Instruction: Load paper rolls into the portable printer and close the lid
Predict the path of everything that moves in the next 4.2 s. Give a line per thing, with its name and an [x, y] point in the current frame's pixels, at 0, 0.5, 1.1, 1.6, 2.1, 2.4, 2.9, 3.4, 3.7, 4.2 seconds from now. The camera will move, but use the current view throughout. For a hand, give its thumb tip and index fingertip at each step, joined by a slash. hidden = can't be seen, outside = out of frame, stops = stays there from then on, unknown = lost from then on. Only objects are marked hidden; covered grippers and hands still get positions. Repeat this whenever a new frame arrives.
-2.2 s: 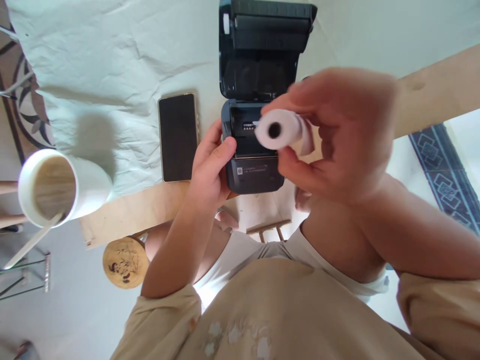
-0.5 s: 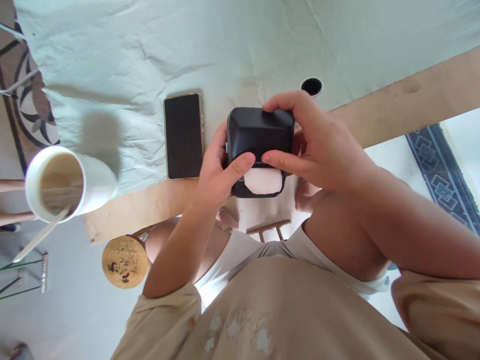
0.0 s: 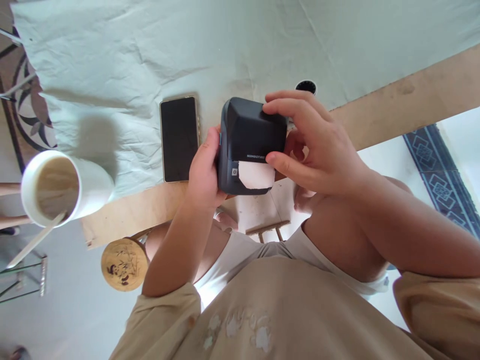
white paper roll with narrow core: hidden hidden [263, 155] [292, 145] [369, 76] [364, 84] stops
white paper roll with wide black core: [305, 90] [305, 90] [305, 90] [305, 90] [305, 90] [305, 90] [305, 90] [278, 113] [263, 127] [251, 144]
left hand: [208, 117]/[243, 120] [209, 123]/[239, 128] [241, 142]/[254, 138] [238, 135]/[247, 134] [233, 133]/[243, 131] [229, 129]/[242, 132] [203, 126]/[231, 135] [222, 132]/[237, 133] [227, 133]/[240, 127] [224, 136]/[240, 130]
right hand: [266, 157]/[258, 115] [262, 161]/[264, 117] [272, 147]/[265, 139] [301, 147]/[294, 101] [335, 106]/[354, 71] [350, 98]/[387, 28] [291, 117]/[277, 73] unknown

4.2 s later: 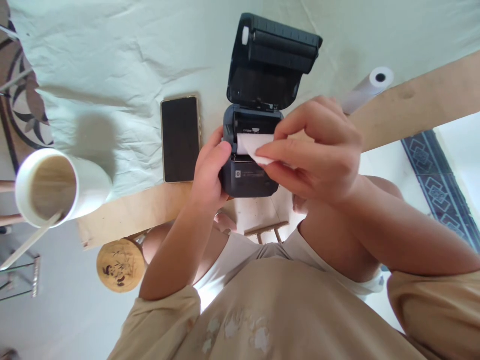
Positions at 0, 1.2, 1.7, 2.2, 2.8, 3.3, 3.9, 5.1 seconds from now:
black portable printer: [252, 149] [258, 153] [255, 152] [256, 150] [257, 148] [266, 158] [253, 147] [253, 145]
white paper roll with narrow core: [368, 89] [368, 89] [368, 89] [368, 89] [368, 89] [368, 89] [368, 89] [406, 64]
white paper roll with wide black core: [256, 146] hidden hidden hidden [261, 146] [271, 159] [327, 99] [303, 110]
left hand: [228, 138]/[244, 132] [242, 146]/[249, 138] [223, 132]/[246, 133] [220, 129]/[237, 133] [227, 133]/[246, 128] [245, 148]/[263, 135] [224, 127]/[241, 128] [228, 127]/[240, 125]
right hand: [263, 155]/[263, 158] [259, 165]/[257, 114] [256, 159]/[256, 108] [263, 169]/[253, 121] [299, 126]/[292, 128] [279, 165]/[275, 150] [296, 122]/[307, 96] [403, 73]/[417, 27]

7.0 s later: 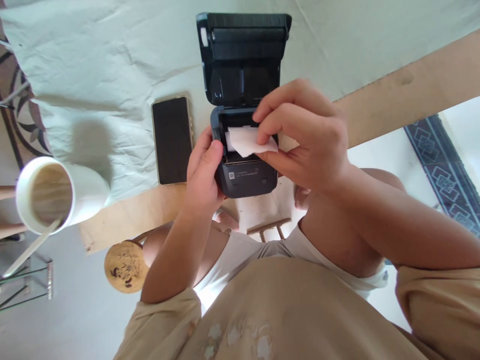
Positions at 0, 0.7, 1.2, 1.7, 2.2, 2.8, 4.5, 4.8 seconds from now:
white paper roll with narrow core: [249, 141] [248, 152] hidden hidden hidden hidden [368, 64] [360, 70]
left hand: [215, 134]/[233, 128] [245, 168]/[234, 131] [229, 155]/[231, 123] [202, 124]/[230, 112] [192, 126]/[228, 129] [196, 126]/[227, 129] [216, 130]/[234, 128] [219, 128]/[236, 127]

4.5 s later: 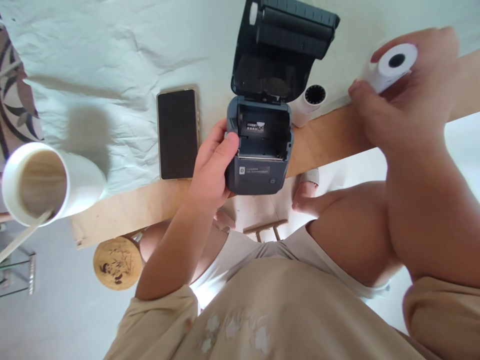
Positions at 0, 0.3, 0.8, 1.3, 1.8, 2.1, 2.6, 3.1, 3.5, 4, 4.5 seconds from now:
white paper roll with wide black core: [308, 104] [308, 104] [309, 92] [288, 114] [259, 144] [263, 145] hidden hidden hidden hidden [273, 143]
left hand: [229, 125]/[245, 124] [233, 123]/[248, 123] [231, 123]/[248, 122] [227, 132]/[244, 126] [232, 142]/[243, 130] [253, 167]/[245, 128] [255, 168]/[243, 126] [244, 142]/[246, 126] [216, 122]/[241, 119] [220, 126]/[237, 133] [241, 132]/[258, 121]
right hand: [347, 96]/[359, 67] [346, 108]/[378, 35] [311, 117]/[303, 60] [266, 132]/[257, 73] [266, 151]/[266, 160] [316, 130]/[302, 114] [315, 104]/[303, 68] [257, 155]/[256, 102] [281, 134]/[267, 105] [257, 178]/[251, 115] [324, 101]/[309, 101]

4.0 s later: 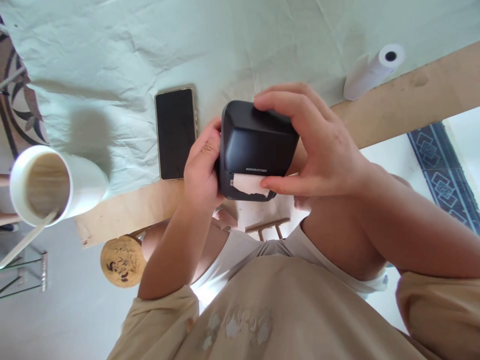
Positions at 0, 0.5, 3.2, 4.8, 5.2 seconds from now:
black portable printer: [257, 149] [262, 145] [258, 141] [262, 140] [261, 146]
white paper roll with narrow core: [375, 71] hidden [309, 95] [265, 150] hidden
white paper roll with wide black core: hidden [268, 142] hidden hidden [317, 89]
left hand: [216, 126]/[233, 132] [237, 131]/[255, 119] [233, 125]/[243, 117] [255, 169]/[240, 119] [251, 150]/[246, 121]
right hand: [254, 178]/[246, 113] [320, 97]/[306, 98] [309, 116]/[288, 55] unknown

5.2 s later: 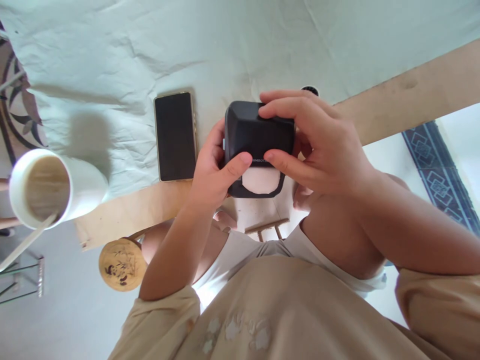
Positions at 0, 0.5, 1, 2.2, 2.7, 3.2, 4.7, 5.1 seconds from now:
white paper roll with narrow core: hidden hidden hidden [265, 151] [404, 61] [373, 63] hidden [380, 66]
white paper roll with wide black core: [310, 93] [310, 93] [310, 93] [310, 93] [310, 93] [310, 93] [353, 103] [276, 133]
left hand: [248, 150]/[244, 123] [222, 132]/[245, 114] [201, 123]/[232, 125] [236, 138]/[257, 128] [229, 131]/[250, 126] [232, 129]/[246, 126] [229, 127]/[247, 127] [227, 130]/[245, 130]
right hand: [268, 150]/[260, 118] [266, 157]/[260, 123] [264, 165]/[250, 118] [274, 149]/[265, 144] [339, 92]/[335, 53] [335, 98]/[361, 55] [331, 111]/[312, 76] [284, 142]/[273, 115]

